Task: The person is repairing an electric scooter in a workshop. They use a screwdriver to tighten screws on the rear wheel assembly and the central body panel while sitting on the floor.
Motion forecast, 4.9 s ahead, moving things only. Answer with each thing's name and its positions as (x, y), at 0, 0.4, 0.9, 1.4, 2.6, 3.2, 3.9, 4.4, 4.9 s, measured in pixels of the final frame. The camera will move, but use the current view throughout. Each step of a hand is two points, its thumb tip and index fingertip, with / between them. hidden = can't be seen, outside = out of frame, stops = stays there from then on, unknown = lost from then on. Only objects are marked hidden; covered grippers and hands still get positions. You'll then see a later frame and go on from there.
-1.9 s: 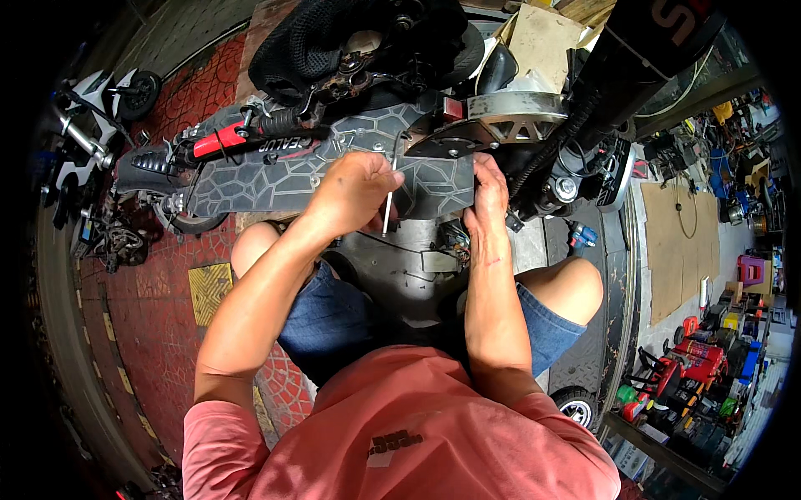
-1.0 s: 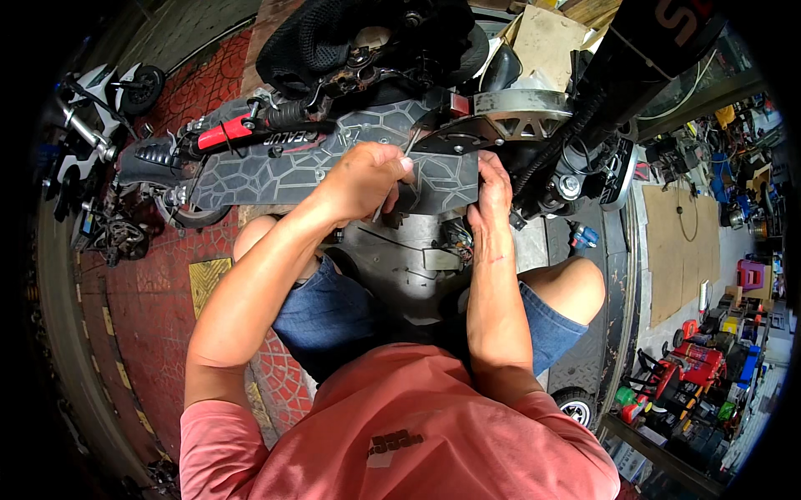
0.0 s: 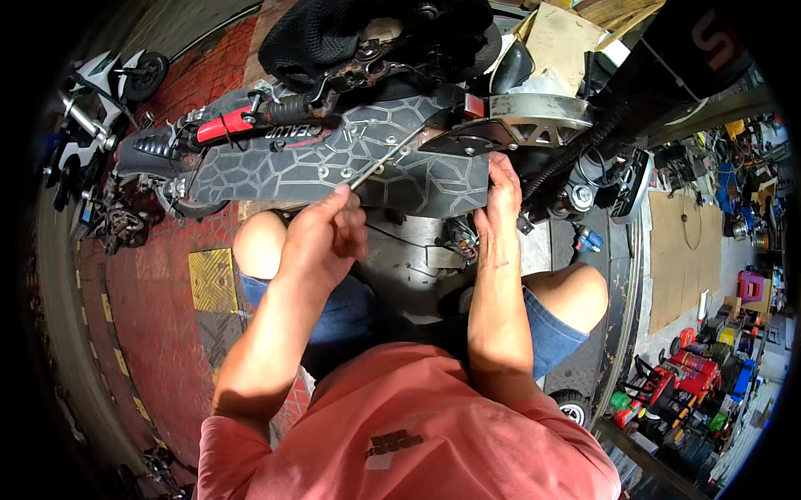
silver L-shaped hex key: (382, 161) (369, 129) (403, 132) hidden (406, 177) (401, 184) hidden hidden hidden
left hand: (342, 184)/(347, 209) (319, 124)/(329, 133) (391, 130)/(390, 129) (406, 126)/(396, 126) (424, 137)/(413, 141) (425, 139)/(417, 135) (397, 160)/(403, 124) (438, 138)/(430, 126) (428, 139)/(417, 136)
right hand: (485, 159)/(480, 156) (482, 159)/(477, 155) (483, 155)/(479, 152) (483, 157)/(478, 151) (483, 155)/(479, 152) (483, 158)/(478, 152) (482, 154)/(479, 151) (513, 140)/(507, 132) (495, 150)/(488, 138)

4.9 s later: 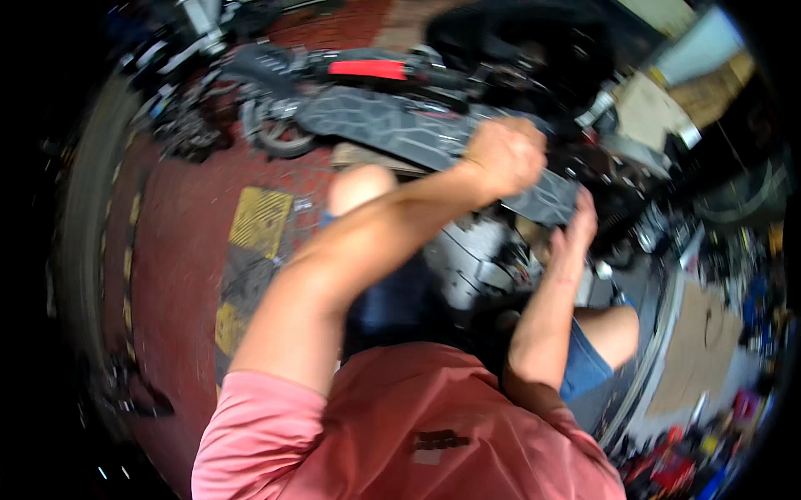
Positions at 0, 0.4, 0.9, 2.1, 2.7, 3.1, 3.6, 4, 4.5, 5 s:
bundle of black cables with colored wires and connectors: (518, 266) (518, 266) (518, 266) (518, 266) (518, 266) (518, 266) (518, 266) (518, 266) (526, 267) (535, 269)
left hand: (536, 156)/(528, 151) (531, 152)/(529, 144) (525, 151)/(530, 142) (602, 261)/(603, 259) (480, 181)/(467, 177) (474, 216)/(448, 214) (469, 270)/(464, 274) (454, 294)/(450, 291) (446, 275)/(446, 276) (505, 273)/(502, 270)
right hand: (578, 191)/(574, 179) (574, 196)/(571, 191) (573, 198)/(571, 194) (600, 287)/(578, 285) (605, 343)/(599, 342) (574, 339)/(573, 343) (645, 341)/(654, 317) (557, 325)/(572, 310) (515, 267)/(522, 262) (531, 244)/(534, 248)

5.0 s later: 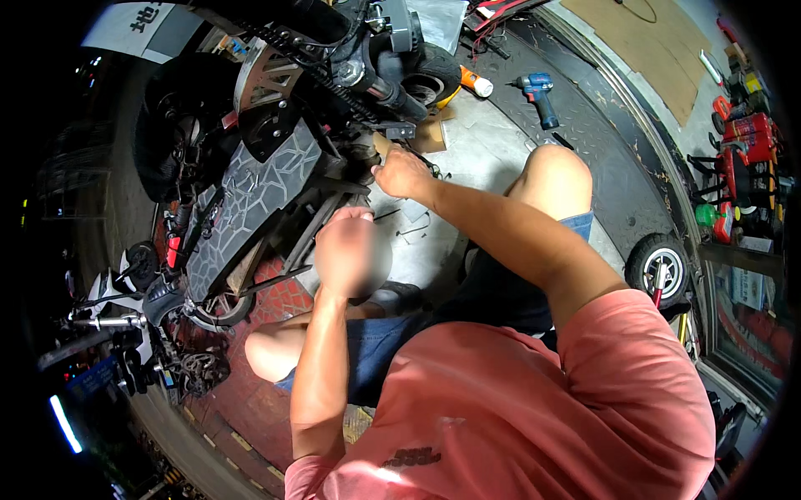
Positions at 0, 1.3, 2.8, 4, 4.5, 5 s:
bundle of black cables with colored wires and connectors: (423, 165) (423, 170) (400, 233) (419, 212) (415, 214) (415, 231)
left hand: (365, 219)/(366, 217) (340, 223)/(349, 227) (377, 242)/(383, 235) (351, 276)/(352, 272) (355, 272)/(356, 272) (366, 273)/(374, 271)
right hand: (375, 168)/(390, 162) (353, 184)/(358, 180) (431, 162)/(423, 192) (428, 176)/(427, 180) (407, 187)/(401, 155) (405, 186)/(405, 182)

